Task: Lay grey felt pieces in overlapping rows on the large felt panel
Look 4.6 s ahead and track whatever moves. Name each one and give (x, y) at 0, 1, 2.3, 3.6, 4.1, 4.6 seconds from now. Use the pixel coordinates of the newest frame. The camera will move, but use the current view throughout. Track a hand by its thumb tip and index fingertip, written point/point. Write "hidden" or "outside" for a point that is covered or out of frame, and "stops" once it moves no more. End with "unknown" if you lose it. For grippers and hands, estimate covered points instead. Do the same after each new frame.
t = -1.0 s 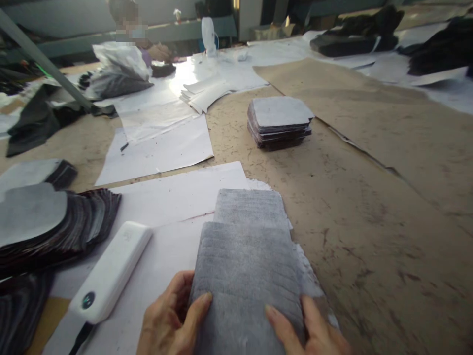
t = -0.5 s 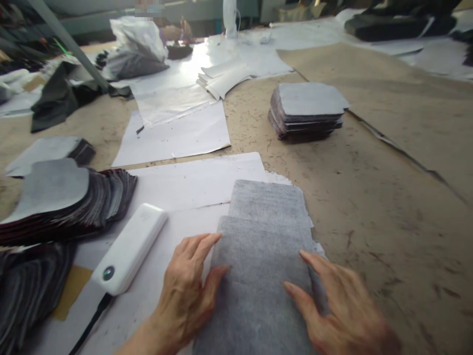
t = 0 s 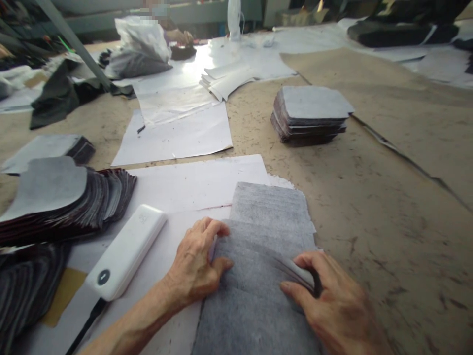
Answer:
fanned stack of grey felt pieces: (257, 291) (258, 292) (260, 288) (257, 307) (256, 309) (255, 317)
left hand: (224, 258)/(228, 235) (223, 245)/(218, 249) (221, 237)/(216, 246) (219, 261)/(210, 267) (218, 263)/(211, 267) (215, 287)/(217, 269)
right hand: (293, 273)/(297, 267) (294, 260)/(299, 276) (294, 245)/(302, 264) (300, 277)/(302, 291) (297, 280)/(305, 299) (296, 303)/(300, 293)

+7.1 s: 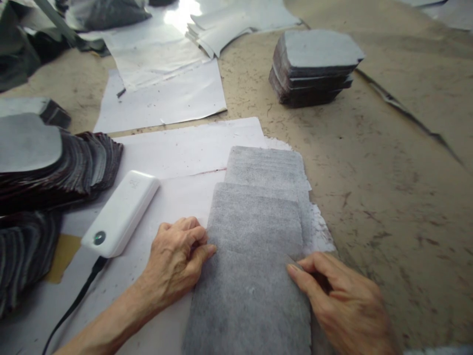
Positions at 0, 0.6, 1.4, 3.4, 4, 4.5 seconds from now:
fanned stack of grey felt pieces: (251, 268) (251, 268) (254, 275) (251, 267) (251, 263) (255, 241)
left hand: (212, 243)/(201, 253) (211, 244)/(202, 254) (211, 259)/(201, 260) (209, 248)/(199, 258) (210, 248)/(201, 255) (219, 183)/(213, 174)
right hand: (299, 259)/(302, 281) (296, 261)/(303, 277) (299, 276)/(303, 280) (304, 272)/(304, 278) (304, 269)/(306, 272) (325, 200)/(323, 197)

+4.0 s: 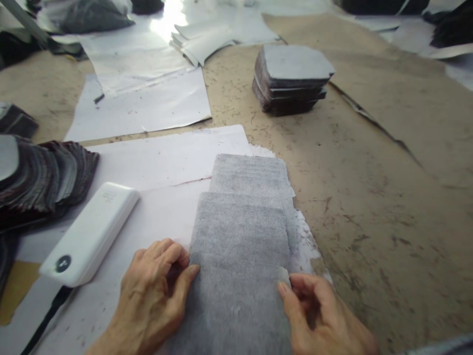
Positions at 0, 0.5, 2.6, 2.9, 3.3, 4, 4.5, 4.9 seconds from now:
fanned stack of grey felt pieces: (236, 276) (240, 253) hidden hidden hidden hidden hidden hidden
left hand: (194, 263)/(183, 272) (201, 193)/(196, 183) unknown
right hand: (290, 279)/(292, 281) (306, 207)/(305, 203) unknown

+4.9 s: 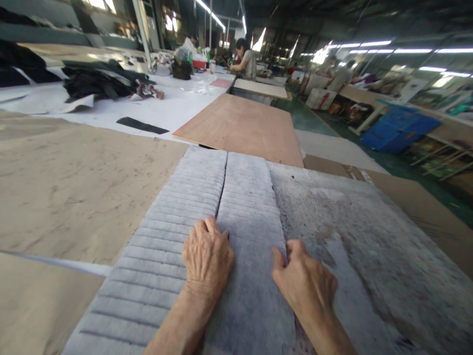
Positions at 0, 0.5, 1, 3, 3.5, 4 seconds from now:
left hand: (221, 231)/(214, 231) (248, 310)/(232, 263) (250, 309)/(234, 264) (259, 308)/(237, 261) unknown
right hand: (280, 250)/(288, 253) (254, 284)/(258, 250) (254, 288)/(252, 252) (273, 265)/(271, 252) unknown

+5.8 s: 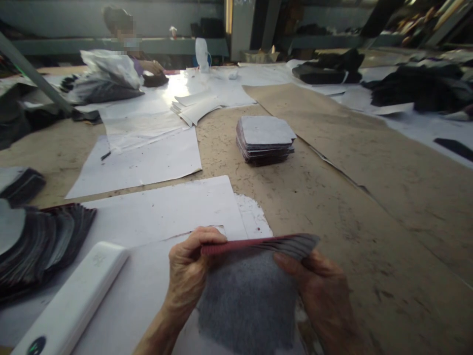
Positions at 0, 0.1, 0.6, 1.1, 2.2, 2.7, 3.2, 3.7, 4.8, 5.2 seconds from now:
stack of grey felt pieces with red backing: (250, 286) (251, 291) (255, 283) (254, 291) (260, 292) outside hidden hidden hidden hidden
left hand: (225, 245)/(223, 237) (229, 244)/(224, 227) (230, 244)/(230, 235) (230, 249)/(231, 241) (226, 255)/(220, 257) unknown

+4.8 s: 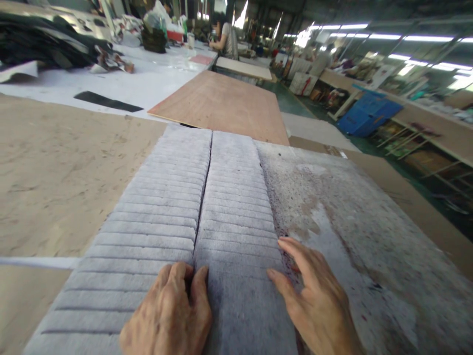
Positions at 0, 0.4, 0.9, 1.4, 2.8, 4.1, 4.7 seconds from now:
stack of grey felt pieces with red backing: (240, 296) (240, 295) (242, 298) (241, 299) (242, 293) (243, 279) (245, 278)
right hand: (279, 267)/(279, 245) (271, 260)/(271, 244) (277, 260)/(293, 285) (277, 264)/(289, 285) (275, 255)/(289, 275) (269, 246)/(289, 260) (269, 253)/(289, 271)

